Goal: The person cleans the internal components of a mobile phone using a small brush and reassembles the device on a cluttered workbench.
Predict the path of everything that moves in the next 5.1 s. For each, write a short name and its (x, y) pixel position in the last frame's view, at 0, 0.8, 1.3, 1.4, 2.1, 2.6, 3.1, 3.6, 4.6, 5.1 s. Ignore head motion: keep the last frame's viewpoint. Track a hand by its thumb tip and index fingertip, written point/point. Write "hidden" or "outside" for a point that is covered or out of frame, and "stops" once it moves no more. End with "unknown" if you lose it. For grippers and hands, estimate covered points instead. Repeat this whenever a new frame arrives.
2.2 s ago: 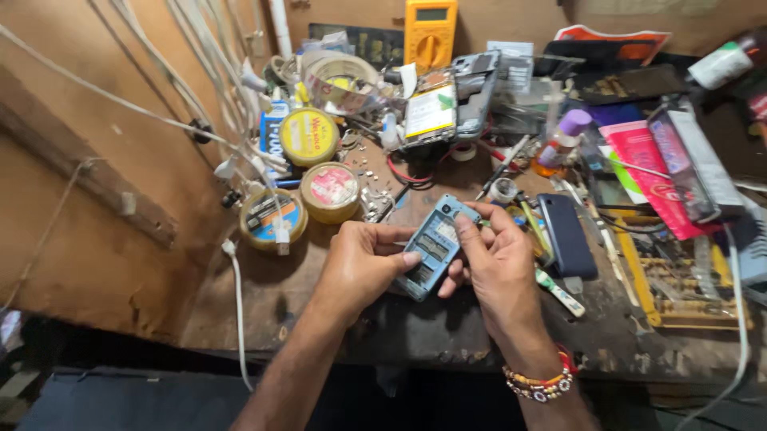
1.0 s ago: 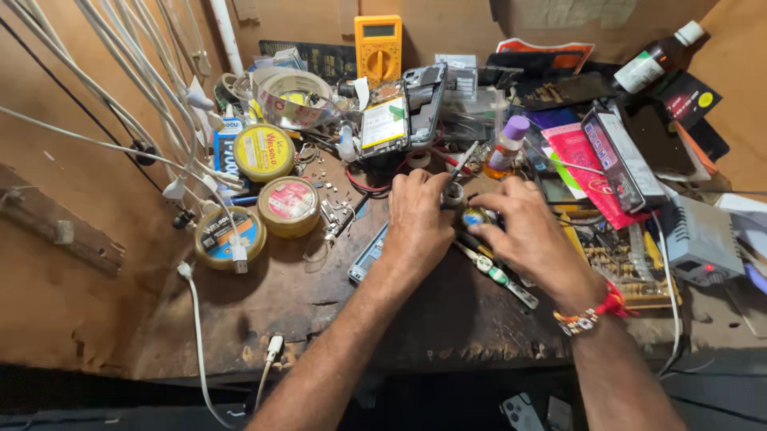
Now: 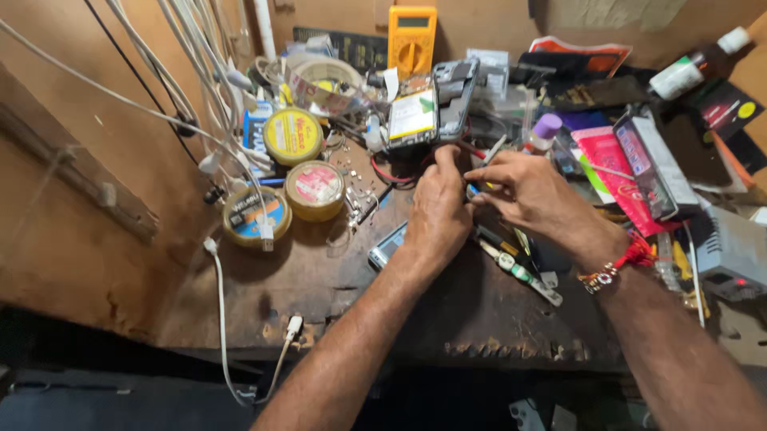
light blue mobile phone with open back: (391, 245) (391, 245) (391, 245) (391, 245) (404, 237) (417, 232) (414, 230) (417, 234) stops
small blue and yellow solder wire spool: (476, 188) (523, 159) (515, 169) (509, 174) (517, 162) stops
yellow-green screwdriver with black cap: (510, 227) (510, 227) (510, 227) (510, 227) (510, 227) (509, 207) (538, 171) (561, 112) (603, 117) (585, 126)
small bottle with purple cap: (541, 136) (541, 136) (541, 136) (541, 136) (541, 136) (541, 136) (541, 136) (541, 136) (568, 130) (547, 138)
left hand: (474, 202)/(453, 153) (463, 206)/(456, 150) (425, 216)/(421, 188) (415, 225)/(410, 199) (417, 254)/(391, 213) (425, 250)/(401, 214) (423, 249)/(399, 214) (428, 252)/(402, 210) stops
right hand: (478, 201)/(470, 176) (511, 165)/(520, 144) (506, 176)/(521, 156) (506, 189)/(519, 173) (552, 207)/(558, 201) (510, 203)/(523, 207) (524, 181)/(536, 177) (526, 127)/(544, 132) (548, 146)/(581, 139) (528, 148)/(569, 140)

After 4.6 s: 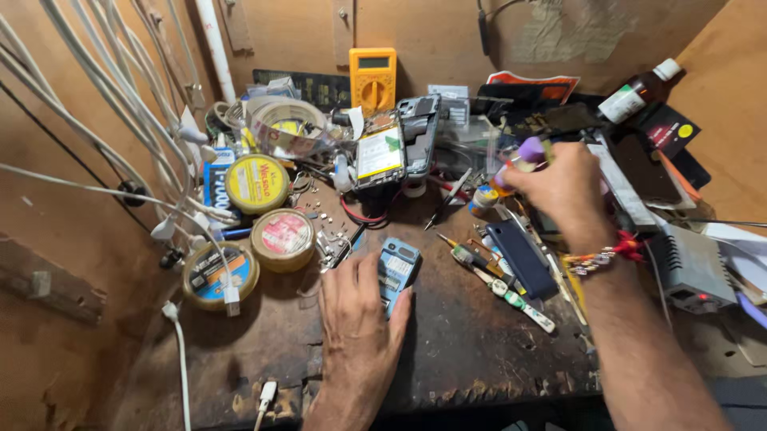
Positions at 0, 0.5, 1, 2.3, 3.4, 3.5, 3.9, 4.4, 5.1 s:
light blue mobile phone with open back: (394, 274) (389, 277) (392, 277) (391, 280) (378, 270) (378, 270) (378, 270) (385, 280) (356, 273)
yellow-green screwdriver with black cap: (548, 152) (532, 161) (460, 215) (680, 276) (738, 311) (735, 314) (729, 313) outside (407, 206)
small bottle with purple cap: (518, 166) (500, 173) (479, 165) stops
left hand: (405, 293)/(377, 253) (400, 295)/(373, 257) (404, 295)/(376, 253) (416, 298)/(396, 260) (426, 298)/(426, 261) (427, 298)/(425, 261) (426, 295)/(425, 258) (407, 289)/(403, 251) (365, 292)/(340, 249)
right hand: (504, 178)/(534, 169) (486, 181)/(523, 171) (441, 222)/(450, 216) (637, 264)/(646, 271) (680, 297)/(699, 305) (686, 295)/(698, 319) (683, 298)/(698, 315) (711, 289)/(731, 306) (392, 211)/(401, 208)

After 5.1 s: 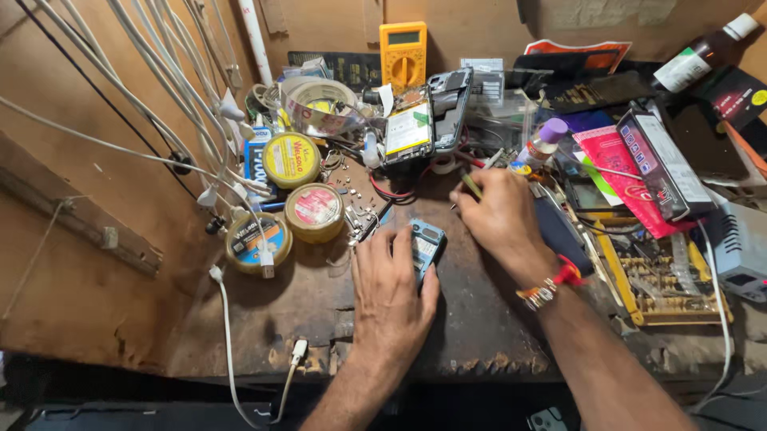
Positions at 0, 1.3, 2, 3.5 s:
light blue mobile phone with open back: (422, 254) (405, 255) (402, 253) (417, 282)
yellow-green screwdriver with black cap: (473, 188) (505, 194) (470, 185) (452, 216)
left hand: (428, 273)/(405, 229) (424, 258)/(400, 232) (426, 258)/(393, 221) (432, 246)/(436, 241)
right hand: (454, 194)/(463, 191) (480, 199)/(500, 209) (453, 196)/(458, 189) (431, 229)/(431, 230)

